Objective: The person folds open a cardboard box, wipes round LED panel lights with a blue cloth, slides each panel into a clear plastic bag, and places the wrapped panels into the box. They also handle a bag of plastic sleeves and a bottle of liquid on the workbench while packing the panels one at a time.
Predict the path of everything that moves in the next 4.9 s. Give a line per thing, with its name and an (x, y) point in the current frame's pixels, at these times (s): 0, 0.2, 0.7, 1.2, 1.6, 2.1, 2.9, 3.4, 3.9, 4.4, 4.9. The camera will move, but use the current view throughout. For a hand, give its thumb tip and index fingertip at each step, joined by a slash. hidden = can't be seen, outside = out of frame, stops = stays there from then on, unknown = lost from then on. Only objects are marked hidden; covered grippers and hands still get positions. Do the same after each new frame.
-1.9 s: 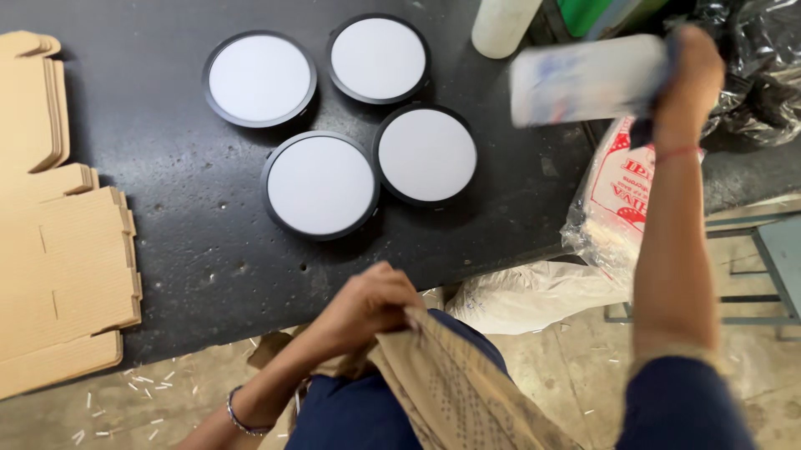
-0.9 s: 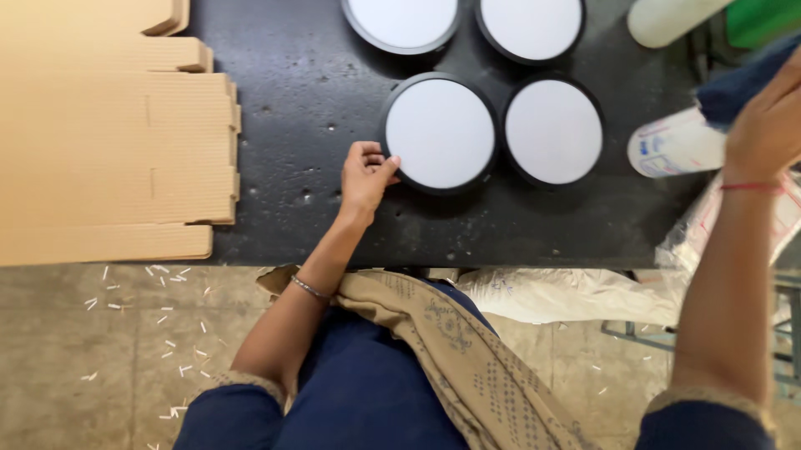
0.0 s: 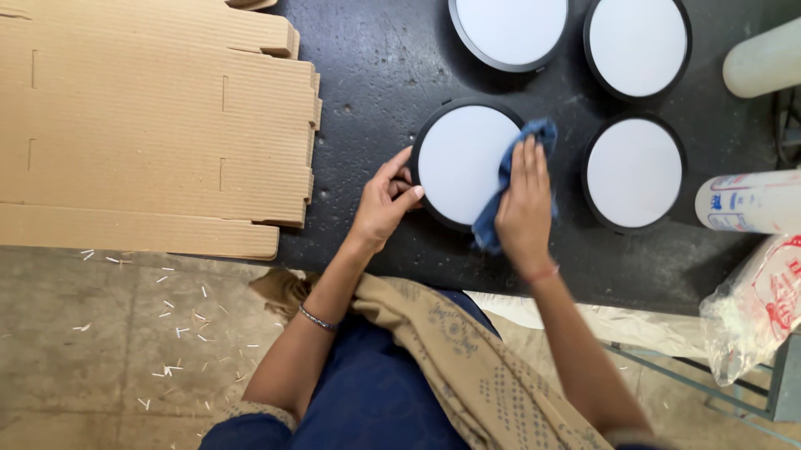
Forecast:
blue cloth: (507, 181) (497, 149) (486, 219) (503, 124) (475, 128) (553, 162) (539, 194) (505, 212) (466, 250) (665, 218) (657, 146)
round LED panel light: (472, 165) (471, 164) (476, 164) (486, 162) (491, 158) (492, 165) (467, 155) (468, 159) (448, 145) (438, 136) (438, 136)
round LED panel light: (633, 172) (633, 172) (633, 172) (633, 172) (633, 172) (633, 172) (633, 172) (633, 172) (633, 172) (622, 178) (600, 182)
left hand: (422, 190)/(413, 148) (424, 191)/(416, 147) (404, 164)/(415, 152) (432, 180)/(426, 150) (427, 164)/(428, 144) (446, 176)/(440, 149) (429, 191)/(409, 174) (432, 197)/(413, 185) (410, 190)/(387, 175) (586, 192)/(573, 152) (563, 192)/(563, 150)
right hand: (513, 181)/(518, 138) (498, 148)/(497, 100) (486, 235)/(458, 216) (509, 123)/(499, 86) (465, 146)/(465, 100) (556, 181)/(551, 148) (537, 217)/(540, 197) (505, 220)/(504, 207) (475, 283)/(472, 270) (668, 224)/(676, 209) (658, 160)/(654, 126)

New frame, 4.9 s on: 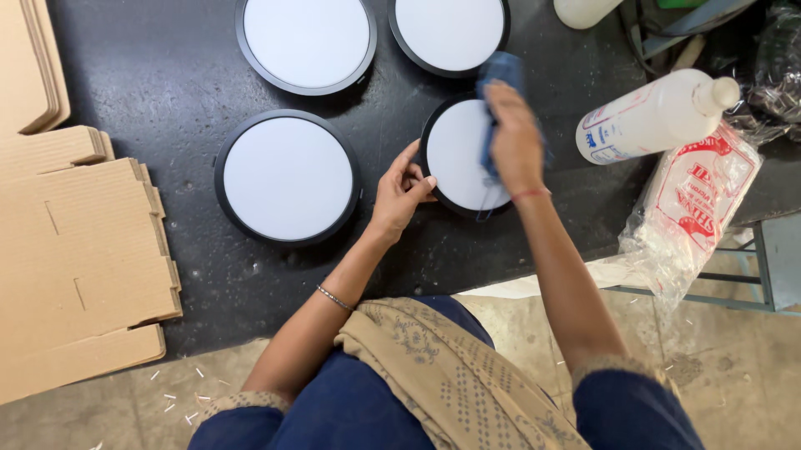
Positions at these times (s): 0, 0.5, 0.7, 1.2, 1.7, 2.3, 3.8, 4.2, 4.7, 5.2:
white bottle with printed label: (651, 119) (651, 119) (651, 119) (651, 119) (651, 119) (651, 119) (651, 119) (651, 119) (651, 119) (611, 119)
blue cloth: (501, 106) (467, 107) (461, 112) (502, 104) (440, 196) (523, 131) (452, 93) (429, 195) (650, 132) (644, 108)
round LED panel light: (476, 155) (477, 156) (477, 155) (476, 155) (477, 154) (471, 154) (480, 160) (479, 160) (472, 163) (455, 159)
left hand: (434, 181)/(422, 140) (434, 180)/(421, 138) (434, 181)/(419, 140) (435, 183)/(419, 141) (419, 153)/(417, 138) (428, 160)/(420, 136) (430, 166)/(423, 141) (403, 145)/(422, 146) (422, 168)/(416, 144) (404, 162)/(399, 140)
right hand: (507, 119)/(489, 89) (478, 120)/(457, 92) (480, 110)/(467, 94) (507, 112)/(493, 92) (453, 226)/(427, 208) (528, 154)/(515, 140) (456, 114)/(439, 103) (442, 228)/(425, 213) (648, 163)/(645, 149) (667, 86)/(699, 62)

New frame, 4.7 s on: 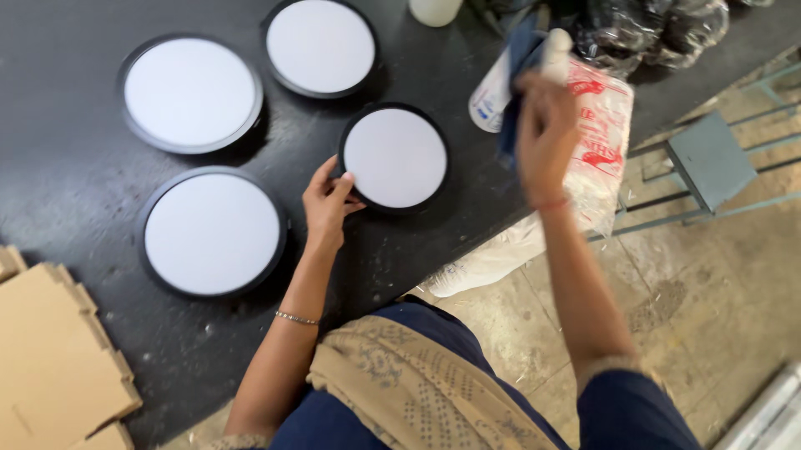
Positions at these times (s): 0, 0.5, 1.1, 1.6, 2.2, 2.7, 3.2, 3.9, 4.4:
white bottle with printed label: (507, 85) (504, 81) (548, 54) (526, 73) stops
blue cloth: (519, 77) (512, 62) (511, 114) (560, 57) (234, 70) (132, 43) (181, 24) (216, 128) (226, 32)
round LED panel light: (190, 93) (190, 93) (190, 93) (190, 93) (201, 88) (210, 83) (211, 83) (205, 81) (203, 85)
left hand: (350, 176)/(340, 158) (333, 177)/(323, 159) (342, 170)/(343, 163) (298, 204)/(298, 193) (161, 127)/(144, 115) (181, 125)/(152, 93) (185, 125)/(152, 95) (165, 108)/(148, 92) (164, 109)/(144, 92)
right hand: (529, 104)/(521, 92) (521, 39)/(537, 12) (551, 79)/(536, 72) (586, 18)/(589, 20) (231, 49)/(226, 33) (167, 62)/(138, 49) (182, 29)/(157, 12) (244, 141)/(221, 137) (242, 57)/(225, 45)

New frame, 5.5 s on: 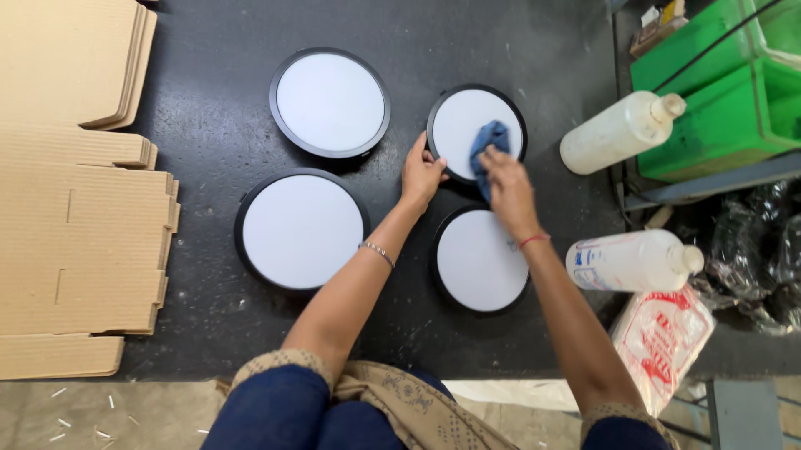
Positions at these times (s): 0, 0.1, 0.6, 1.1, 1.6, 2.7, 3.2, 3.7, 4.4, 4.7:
blue cloth: (488, 150) (455, 145) (530, 124) (438, 118) (509, 163) (559, 216) hidden hidden (555, 214) (555, 214)
left hand: (446, 160)/(429, 129) (444, 160)/(429, 127) (442, 160)/(427, 132) (430, 149)/(424, 133) (442, 146)/(425, 126) (394, 218)/(377, 187) outside unknown
right hand: (492, 173)/(479, 152) (471, 171)/(454, 151) (519, 141)/(515, 113) (445, 142)/(427, 114) (518, 185)/(503, 170) (559, 195)/(557, 179) (341, 266)/(331, 259) (122, 319)/(106, 311) (267, 294)/(263, 257) (288, 355)/(292, 333)

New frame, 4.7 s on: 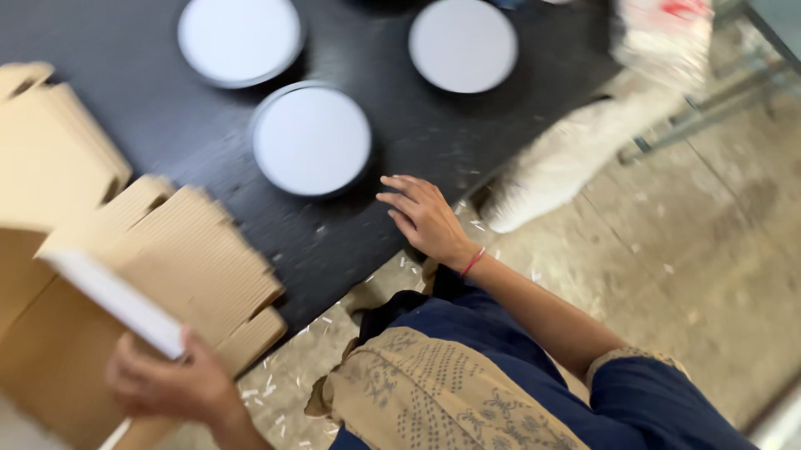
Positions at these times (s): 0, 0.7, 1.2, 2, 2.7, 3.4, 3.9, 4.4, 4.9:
red-printed packet of plastic sleeves: (663, 25) (601, 13) (607, 7) (606, 5) (612, 3) (617, 0) outside outside outside
left hand: (188, 338)/(141, 340) (591, 128)/(591, 106) (659, 109)/(668, 88) (618, 76)/(634, 49) (641, 69)/(662, 28) (624, 80)/(635, 65) (635, 70)/(653, 41) (620, 81)/(614, 86) (662, 79)/(683, 47)
right hand: (397, 214)/(386, 196) (637, 58)/(635, 35) (666, 27)/(668, 16) (677, 36)/(675, 19) (668, 26)/(670, 11) (681, 34)/(683, 12) (671, 44)/(674, 36) (665, 67)/(674, 64) (668, 66)/(674, 66)

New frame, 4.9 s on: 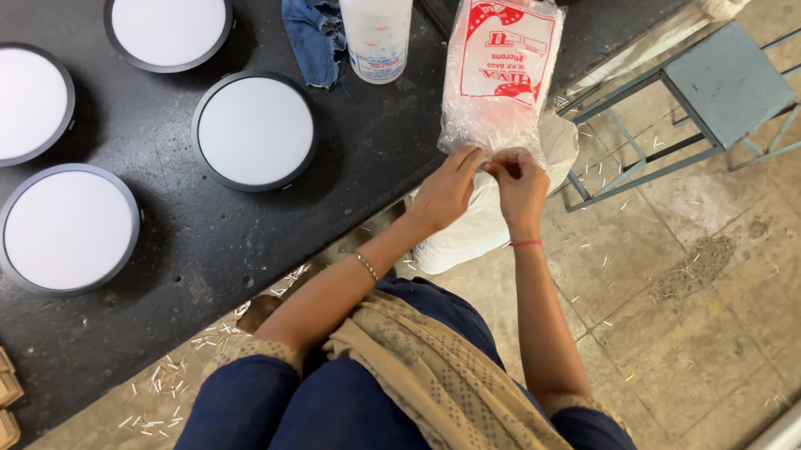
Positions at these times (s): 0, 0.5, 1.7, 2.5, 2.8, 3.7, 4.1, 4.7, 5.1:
clear plastic bag: (498, 153) (489, 184) (581, 341) (325, 233) (257, 262) (138, 390) (85, 430) (7, 441) (43, 368)
red-printed packet of plastic sleeves: (501, 69) (500, 70) (501, 74) (519, 98) stops
left hand: (470, 181)/(485, 151) (485, 166)/(486, 135) (506, 116)/(509, 100) (224, 186)/(225, 185) (234, 280)/(142, 241) (30, 371)/(67, 367) outside/(2, 445) outside outside
right hand: (489, 163)/(497, 163) (486, 222)/(484, 226) (646, 258)/(640, 262) (385, 175)/(383, 164) (273, 189)/(267, 182) (129, 323)/(144, 328) (112, 294)/(142, 327) (0, 390)/(38, 389) (90, 336)/(88, 338)

